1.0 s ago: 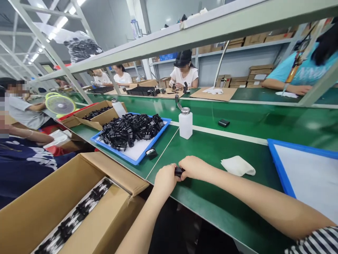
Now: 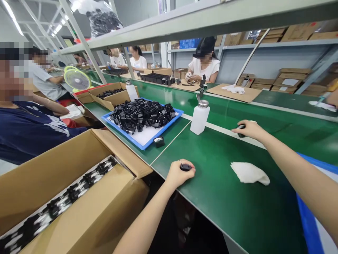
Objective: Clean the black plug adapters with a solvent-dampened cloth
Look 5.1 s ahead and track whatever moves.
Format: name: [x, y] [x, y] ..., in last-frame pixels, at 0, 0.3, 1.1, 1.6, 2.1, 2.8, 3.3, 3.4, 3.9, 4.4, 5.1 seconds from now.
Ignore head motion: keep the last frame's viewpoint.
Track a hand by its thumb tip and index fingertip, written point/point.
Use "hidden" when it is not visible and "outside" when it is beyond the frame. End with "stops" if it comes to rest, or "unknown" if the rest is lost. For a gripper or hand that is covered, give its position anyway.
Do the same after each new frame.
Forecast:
black plug adapter: [185, 167] [186, 170] [268, 163] hidden hidden hidden hidden hidden hidden hidden hidden
black plug adapter: [241, 131] [205, 170] [203, 169] [203, 170] [202, 172] [203, 175] stops
white cleaning cloth: [250, 173] [250, 173] [250, 173] [250, 173] [250, 173] [249, 176] [210, 162] [199, 163] [192, 164] [230, 160] [235, 157]
left hand: [194, 170]/[194, 169] [193, 178]/[189, 165] [196, 180]/[187, 159] [206, 176]/[202, 165] [203, 178]/[201, 167] [204, 181]/[202, 169] [206, 181]/[203, 170] [205, 180]/[202, 170] [199, 179]/[200, 175] [205, 181]/[201, 172] [202, 183]/[199, 167]
right hand: [227, 132]/[232, 128] [197, 177]/[200, 160] [279, 172]/[280, 167] unknown

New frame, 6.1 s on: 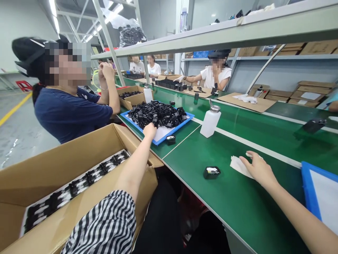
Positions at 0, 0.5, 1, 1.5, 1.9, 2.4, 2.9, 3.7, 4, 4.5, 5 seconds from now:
black plug adapter: [212, 172] [212, 172] [212, 172] [207, 171] [207, 171] [217, 171] [227, 181] [246, 201] outside outside hidden
black pronged adapter cap: hidden [196, 139] [217, 166] [214, 167] [215, 168] [217, 168] [227, 178] [245, 197] outside hidden hidden
left hand: [156, 127]/[155, 127] [186, 135]/[191, 133] [211, 176]/[205, 159] [212, 175]/[208, 163] [211, 176]/[209, 164] [213, 174]/[213, 170] [213, 177]/[216, 174] [252, 207]/[246, 201] [271, 223]/[267, 205] unknown
right hand: [240, 155]/[244, 151] [235, 151]/[227, 152] [217, 169]/[212, 164] [217, 170]/[213, 165] [216, 172]/[211, 164] [217, 175]/[212, 171] [216, 172]/[213, 173] [257, 206]/[247, 195] outside outside outside

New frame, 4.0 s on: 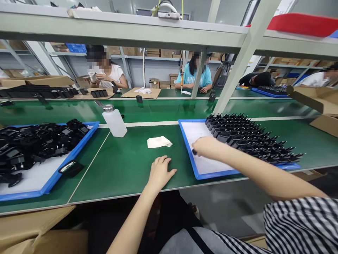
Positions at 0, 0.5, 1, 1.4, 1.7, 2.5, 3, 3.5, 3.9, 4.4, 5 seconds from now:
black plug adapter: [195, 151] [217, 136] hidden hidden hidden hidden hidden hidden hidden hidden hidden
black plug adapter: [127, 117] [127, 117] [127, 117] [127, 117] [127, 117] [132, 148] [133, 158] [135, 157] [133, 160] stops
white cleaning cloth: [159, 142] [159, 142] [159, 142] [159, 142] [159, 142] [159, 142] [160, 145] [140, 150] [129, 147] [137, 152] [141, 148]
right hand: [199, 151]/[198, 153] [218, 141]/[216, 141] [214, 117]/[211, 110] [168, 131]/[167, 126] [146, 120]/[149, 116] [134, 154]/[134, 143] [155, 143]/[158, 141] [133, 145]/[134, 147] [124, 152]/[131, 152] [124, 159]/[129, 160] [122, 156]/[130, 155]

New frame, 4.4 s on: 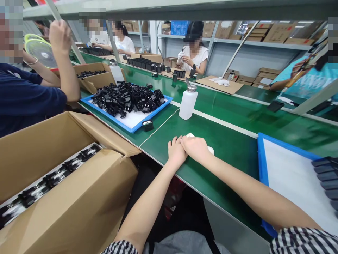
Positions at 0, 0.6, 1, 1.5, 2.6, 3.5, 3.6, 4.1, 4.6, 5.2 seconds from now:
black plug adapter: hidden hidden hidden hidden [174, 96] [174, 96] [174, 96] [174, 96] [174, 96] [202, 104]
white cleaning cloth: [201, 143] [203, 140] [204, 138] [192, 136] [189, 144] [195, 146] [196, 146] [200, 148] [210, 142] [210, 142]
left hand: [187, 148]/[185, 139] [193, 148]/[186, 146] [192, 149]/[186, 147] [192, 149]/[186, 148] [192, 150]/[185, 147] [192, 150]/[186, 147] [189, 149]/[185, 146] [183, 154]/[178, 146] [120, 109]/[116, 108] [125, 112]/[124, 112]
right hand: [185, 141]/[186, 143] [184, 137]/[189, 139] [200, 128]/[204, 133] [195, 132]/[198, 134] [187, 135]/[191, 138] [190, 131]/[192, 135] [186, 140]/[186, 142] [189, 132]/[190, 139] [204, 130]/[206, 127] [202, 106]/[210, 103]

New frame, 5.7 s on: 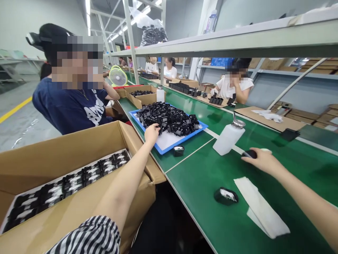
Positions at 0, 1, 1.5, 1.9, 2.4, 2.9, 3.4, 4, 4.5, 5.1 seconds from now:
black plug adapter: [250, 155] [227, 179] [227, 179] [227, 179] [227, 179] [226, 177] [224, 177] [234, 201] [229, 199] [230, 199]
white cleaning cloth: [261, 207] [261, 207] [261, 207] [261, 207] [261, 207] [261, 207] [261, 207] [261, 207] [256, 204] [261, 156]
black pronged adapter cap: [159, 129] [234, 195] [228, 197] [229, 195] [229, 197] outside hidden hidden hidden hidden
left hand: [159, 127]/[159, 124] [221, 201]/[228, 182] [226, 207]/[228, 191] [228, 205]/[224, 197] [227, 209]/[221, 197] [216, 187]/[220, 170] [227, 187]/[224, 168] [234, 213]/[239, 185] [229, 206]/[229, 193] [229, 206]/[229, 193]
right hand: [241, 156]/[244, 152] [236, 199]/[236, 197] [233, 204]/[230, 197] [229, 203]/[227, 196] [227, 205]/[226, 196] [229, 213]/[222, 195] unknown

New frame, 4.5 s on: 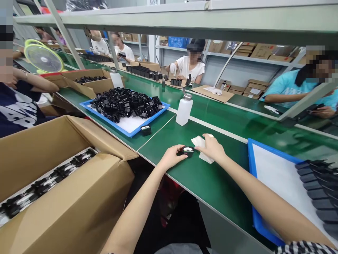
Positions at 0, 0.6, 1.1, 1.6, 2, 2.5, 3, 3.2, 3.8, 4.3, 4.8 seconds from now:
white cleaning cloth: [202, 148] [204, 118] [187, 89] [187, 91] [187, 91] [188, 91] [189, 92] [191, 95] [187, 91] stops
right hand: [196, 145]/[201, 137] [208, 110]/[202, 110] [185, 92]/[184, 88] [184, 95]/[184, 90] [186, 94]/[184, 90] [188, 94]/[185, 90] [190, 94]/[186, 91] [190, 92]/[187, 89] [187, 96]/[184, 90] stops

